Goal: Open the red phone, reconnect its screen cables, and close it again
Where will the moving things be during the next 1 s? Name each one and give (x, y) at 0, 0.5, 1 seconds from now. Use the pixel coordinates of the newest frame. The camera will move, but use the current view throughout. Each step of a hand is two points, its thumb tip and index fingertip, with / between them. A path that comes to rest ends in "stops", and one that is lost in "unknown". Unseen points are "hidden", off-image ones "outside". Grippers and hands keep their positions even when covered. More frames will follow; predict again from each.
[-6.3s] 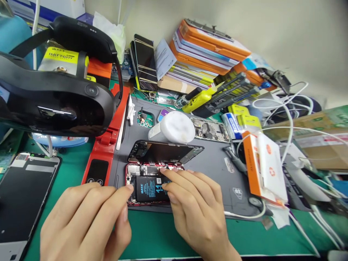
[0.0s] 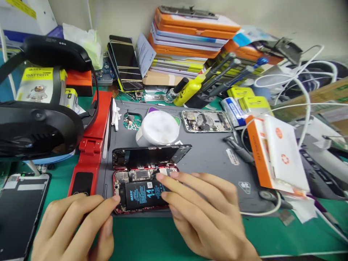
right hand: (179, 202)/(166, 198) (186, 204)/(172, 202) (233, 213)/(224, 208)

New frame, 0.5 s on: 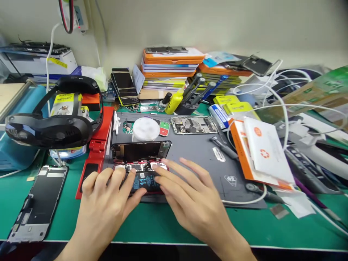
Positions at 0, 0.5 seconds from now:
right hand: (167, 185)/(156, 183) (207, 193)/(196, 188)

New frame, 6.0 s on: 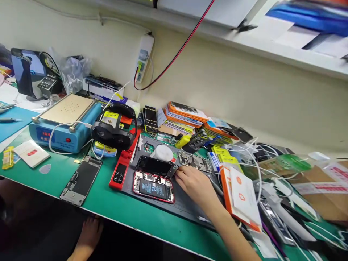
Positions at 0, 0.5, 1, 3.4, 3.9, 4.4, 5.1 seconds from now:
flat gray metal connector cover plate: hidden hidden (169, 224) (162, 178) (162, 192) (153, 206) (152, 198)
left hand: (103, 228)/(100, 221) (103, 229)/(100, 222) (150, 219)/(153, 226) unknown
right hand: (172, 178)/(174, 171) (180, 171)/(182, 172) (177, 220)/(176, 230) (168, 183)/(167, 180) (169, 194)/(166, 187) unknown

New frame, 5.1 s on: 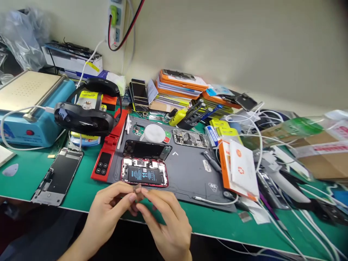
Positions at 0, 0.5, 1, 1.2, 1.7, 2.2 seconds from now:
flat gray metal connector cover plate: (138, 190) (142, 199) (145, 202) (147, 202) (143, 199) (141, 201)
left hand: (137, 193)/(141, 197) (141, 200)/(139, 201) (138, 202)/(137, 204) (141, 202)/(140, 206) (138, 192)/(139, 206) (137, 198)/(133, 203)
right hand: (144, 202)/(142, 191) (151, 201)/(148, 201) (153, 197)/(150, 203) (154, 195)/(151, 203) (151, 197)/(148, 196) (145, 201)/(146, 201)

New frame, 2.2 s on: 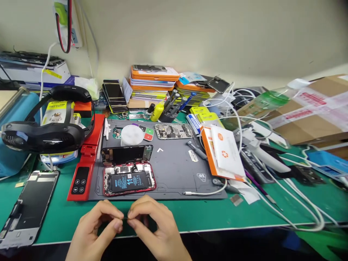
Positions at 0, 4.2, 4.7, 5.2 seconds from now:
right hand: (130, 217)/(129, 218) (183, 152)/(176, 148) (163, 151)/(166, 155) (169, 152)/(168, 155)

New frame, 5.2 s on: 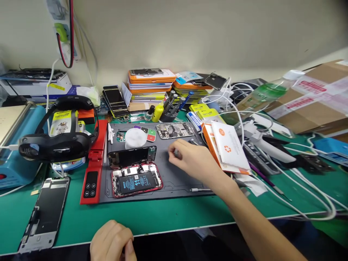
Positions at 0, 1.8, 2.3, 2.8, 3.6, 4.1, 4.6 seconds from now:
small L-shaped silver bracket: hidden (142, 225) (141, 214) (141, 205) (164, 185) (158, 172) (161, 175)
left hand: (125, 235)/(133, 242) (135, 221)/(140, 222) (133, 216)/(137, 214) (135, 213)/(137, 212) (132, 210)/(136, 218) unknown
right hand: (172, 152)/(172, 155) (148, 228)/(144, 227) unknown

